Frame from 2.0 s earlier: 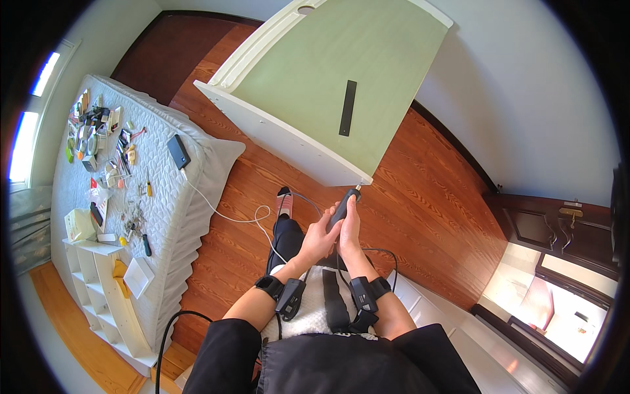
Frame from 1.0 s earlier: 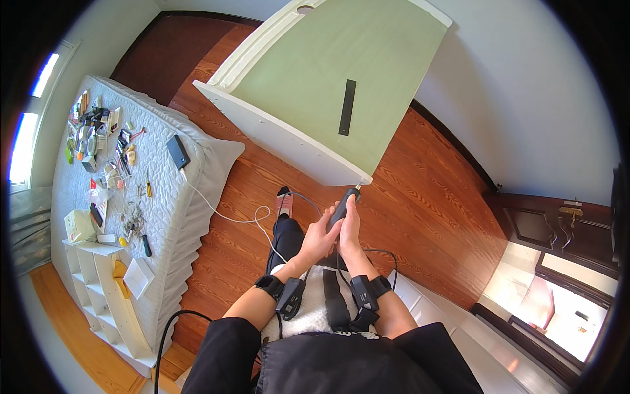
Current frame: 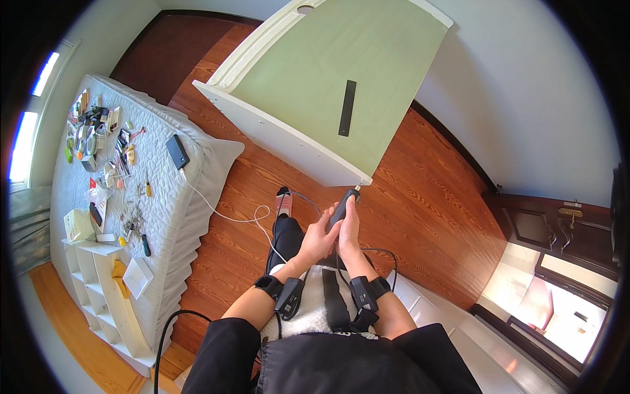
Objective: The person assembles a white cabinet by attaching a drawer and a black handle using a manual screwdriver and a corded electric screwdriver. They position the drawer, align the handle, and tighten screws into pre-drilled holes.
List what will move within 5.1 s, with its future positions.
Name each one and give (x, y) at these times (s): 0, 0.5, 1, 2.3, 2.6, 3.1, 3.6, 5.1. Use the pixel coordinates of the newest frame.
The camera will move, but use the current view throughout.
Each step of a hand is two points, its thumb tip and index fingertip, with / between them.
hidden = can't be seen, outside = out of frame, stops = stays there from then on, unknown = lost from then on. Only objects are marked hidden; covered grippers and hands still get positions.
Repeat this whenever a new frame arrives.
black electric screwdriver: (342, 209) (341, 209) (342, 209) (341, 210) (341, 210) (341, 209) (336, 210) (157, 204)
right hand: (355, 197)/(338, 204) (355, 197)/(338, 204) (355, 197)/(338, 204) (355, 197)/(337, 204) (355, 196)/(337, 203) (355, 197)/(338, 204) (353, 192)/(336, 198) (390, 181)/(419, 189)

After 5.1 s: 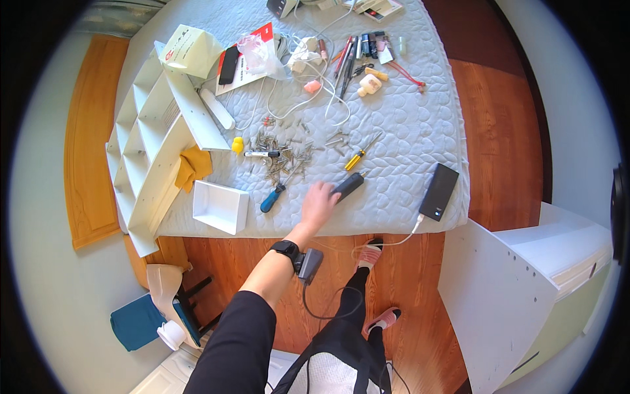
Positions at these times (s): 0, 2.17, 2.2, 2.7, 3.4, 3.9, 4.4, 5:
small metal screw: hidden (457, 376) (460, 381) (472, 381) hidden hidden hidden hidden
left hand: (336, 195)/(332, 186) (454, 369)/(453, 367) (457, 378)/(456, 375) (471, 383)/(469, 379) (471, 385)/(469, 381) (468, 376)/(466, 372) (467, 373)/(465, 369) (470, 382)/(469, 375)
right hand: (477, 390)/outside (473, 388)/(473, 389) (472, 387)/(472, 387) (472, 383)/(472, 374) stops

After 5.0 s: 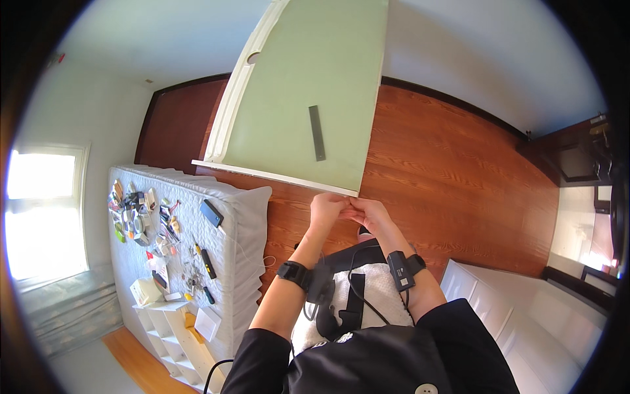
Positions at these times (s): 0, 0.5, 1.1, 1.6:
left hand: (347, 201)/(345, 201) (298, 218)/(300, 218) (230, 269)/(231, 273) (217, 265)/(214, 264)
right hand: (352, 198)/(344, 200) (354, 197)/(348, 198) (379, 199)/(373, 198) (425, 204)/(420, 202)

